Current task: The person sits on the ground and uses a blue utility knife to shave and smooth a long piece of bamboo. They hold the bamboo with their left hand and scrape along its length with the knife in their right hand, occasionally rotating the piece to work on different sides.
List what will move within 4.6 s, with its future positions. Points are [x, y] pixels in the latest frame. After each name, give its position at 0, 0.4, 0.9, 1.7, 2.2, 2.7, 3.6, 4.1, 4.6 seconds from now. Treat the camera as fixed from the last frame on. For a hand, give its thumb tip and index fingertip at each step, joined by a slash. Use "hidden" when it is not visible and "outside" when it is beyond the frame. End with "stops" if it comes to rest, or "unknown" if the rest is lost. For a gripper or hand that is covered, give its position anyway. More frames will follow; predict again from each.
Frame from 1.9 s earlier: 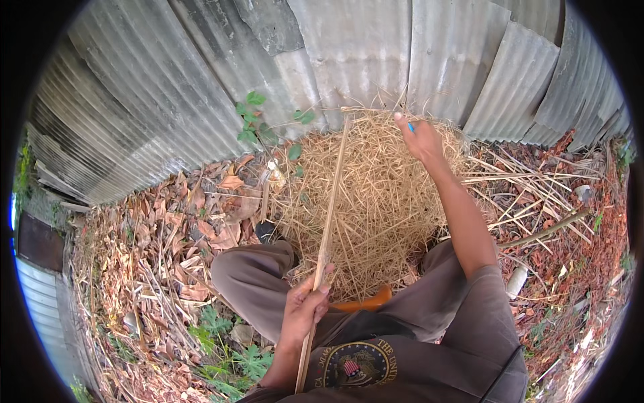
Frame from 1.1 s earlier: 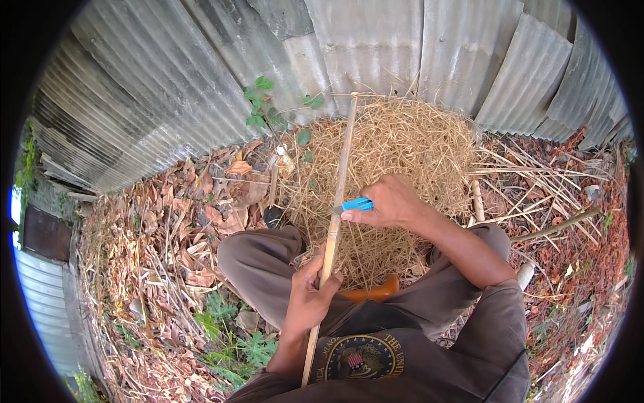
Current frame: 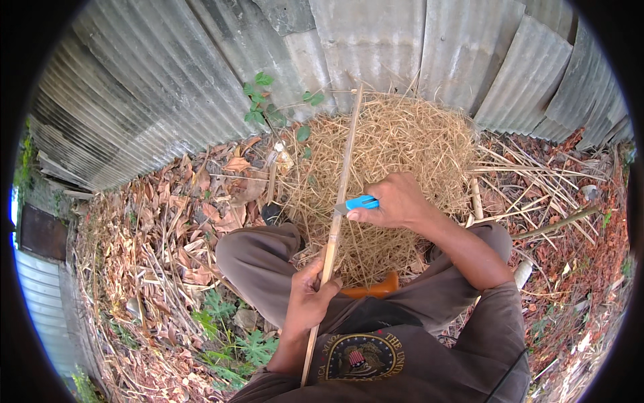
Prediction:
long split bamboo strip: [334, 236] [331, 231] [350, 239] [329, 243] [335, 230] [338, 231] [333, 229] [331, 235] [327, 232]
blue utility knife: [361, 204] [355, 196] [392, 133] [402, 152] [363, 205] [379, 146] [363, 201] [354, 209] [356, 183]
left hand: [338, 281]/[333, 243] [337, 277]/[329, 242] [348, 290]/[342, 256] [332, 263]/[341, 243] [337, 257]/[346, 244] [339, 259]/[350, 247] [321, 249]/[333, 270] [318, 249]/[334, 274] [316, 244]/[332, 268]
right hand: [351, 205]/[383, 197] [344, 203]/[378, 193] [375, 135]/[405, 153] [384, 154]/[413, 170] [352, 224]/[385, 208] [364, 160]/[394, 159] [351, 214]/[380, 202] [344, 225]/[379, 210] [347, 200]/[379, 182]

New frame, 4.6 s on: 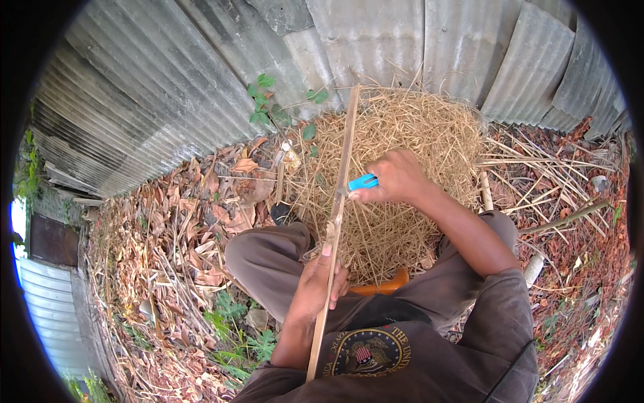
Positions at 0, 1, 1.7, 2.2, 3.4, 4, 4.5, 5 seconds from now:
long split bamboo strip: [333, 233] [321, 240] [347, 253] [338, 243] [360, 258] [333, 234] [333, 241] [335, 240]
blue utility knife: [362, 182] [347, 181] [427, 105] [369, 195] [421, 97] [368, 205] [368, 183] [378, 138]
left hand: [322, 245]/[339, 269] [312, 246]/[327, 266] [337, 288]/[348, 310] [328, 267]/[339, 281] [345, 294]/[358, 300] [334, 272]/[336, 271] [338, 277]/[332, 274] [340, 270]/[333, 264]
right hand: [354, 200]/[386, 181] [336, 193]/[373, 184] [404, 98]/[429, 122] [354, 214]/[388, 201] [401, 87]/[423, 114] [355, 224]/[389, 203] [356, 203]/[388, 185] [365, 153]/[393, 145]

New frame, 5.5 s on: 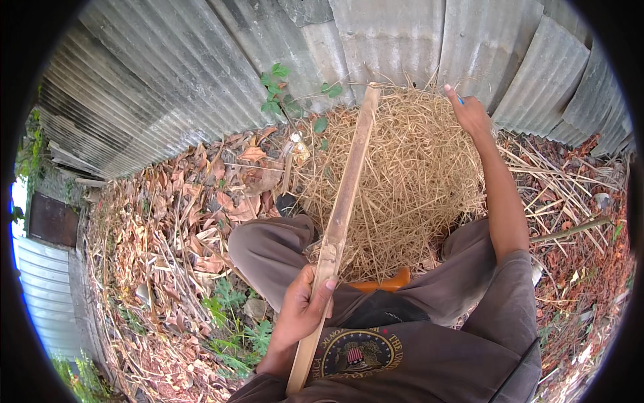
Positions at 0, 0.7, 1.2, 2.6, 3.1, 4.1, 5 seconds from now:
long split bamboo strip: [333, 240] [348, 239] [339, 237] [337, 231] [351, 239] [333, 224] [347, 235]
blue utility knife: [461, 100] [401, 136] [385, 146] [379, 148] [412, 110] [361, 187] [385, 139]
left hand: [332, 280]/[331, 280] [341, 271]/[348, 274] [344, 265]/[344, 267] [346, 259]/[343, 255] [353, 277]/[352, 269] [340, 254]/[327, 217] [344, 273]/[339, 242]
right hand: [444, 86]/[459, 115] [381, 147]/[411, 160] [374, 155]/[404, 155] [362, 174]/[395, 164] [400, 108]/[429, 123] [348, 209]/[381, 187] [371, 147]/[404, 150]

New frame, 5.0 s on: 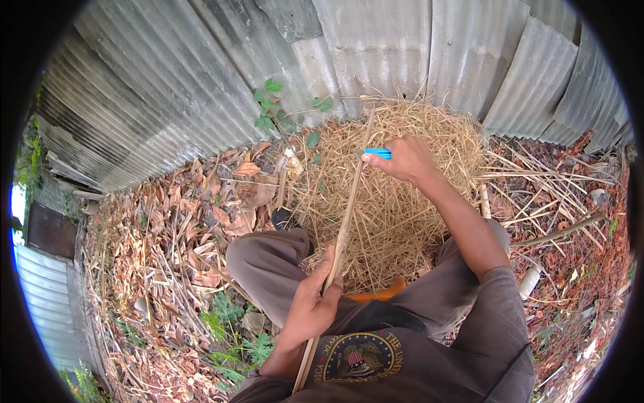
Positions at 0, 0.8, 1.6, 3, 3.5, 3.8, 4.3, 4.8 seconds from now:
long split bamboo strip: [340, 248] [343, 252] [328, 251] [327, 255] [341, 267] [338, 264] [329, 255] [343, 265]
blue utility knife: [377, 153] [392, 151] [357, 215] [357, 203] [396, 136] [424, 121] [360, 212] [393, 140]
left hand: [338, 285]/[332, 255] [328, 282]/[343, 266] [336, 293]/[327, 265] [333, 288]/[326, 265] [340, 307]/[335, 279] [336, 313]/[331, 282] [333, 293]/[327, 266] [343, 307]/[339, 280]
right hand: [363, 162]/[396, 164] [375, 152]/[404, 171] [343, 229]/[382, 223] [344, 213]/[378, 209] [380, 137]/[409, 151] [406, 114]/[428, 139] [348, 229]/[380, 216] [377, 139]/[408, 157]

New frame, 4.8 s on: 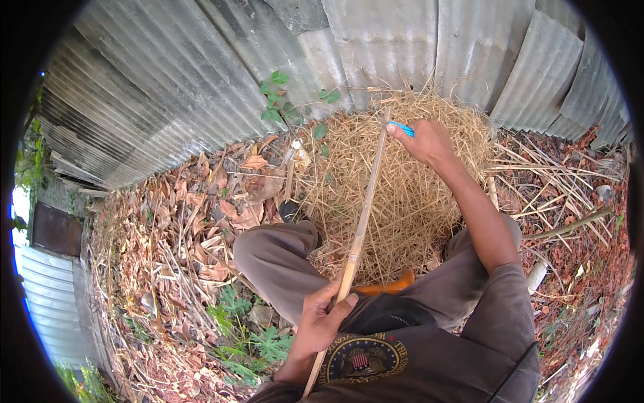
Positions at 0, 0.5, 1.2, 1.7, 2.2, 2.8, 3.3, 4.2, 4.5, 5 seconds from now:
long split bamboo strip: [354, 255] [332, 247] [339, 237] [350, 255] [332, 252] [337, 236] [341, 235] [343, 231] [340, 230] [350, 241]
blue utility knife: [402, 128] [390, 163] [364, 188] [396, 130] [466, 103] [371, 195] [380, 155] [375, 181] [368, 201] [390, 149]
left hand: [355, 297]/[350, 270] [328, 275]/[342, 256] [339, 268]/[339, 241] [345, 287]/[349, 257] [325, 289]/[333, 265] [341, 256]/[346, 253] [340, 258]/[349, 254] [329, 241]/[345, 270] [324, 245]/[341, 272] [336, 258]/[349, 284]
right hand: [386, 127]/[417, 146] [372, 171]/[407, 179] [352, 207]/[386, 191] [380, 135]/[412, 145] [444, 87]/[460, 117] [360, 214]/[395, 201] [370, 154]/[400, 156] [361, 195]/[396, 187] [357, 221]/[391, 203] [373, 157]/[406, 166]

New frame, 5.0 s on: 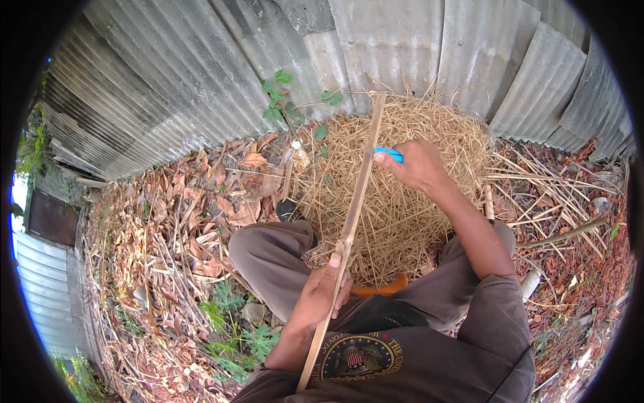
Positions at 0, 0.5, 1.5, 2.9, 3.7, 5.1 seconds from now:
long split bamboo strip: [346, 242] [336, 240] [377, 248] [340, 242] [330, 240] [326, 231]
blue utility knife: [389, 154] [360, 215] [419, 114] [378, 173] [368, 203] [368, 186]
left hand: [332, 257]/[343, 284] [323, 249]/[337, 275] [352, 279]/[363, 306] [338, 265]/[348, 272] [339, 261]/[341, 257] [327, 256]/[335, 259]
right hand: [372, 160]/[404, 172] [351, 218]/[385, 213] [408, 105]/[428, 134] [363, 184]/[392, 179] [357, 215]/[388, 202] [353, 202]/[382, 194]

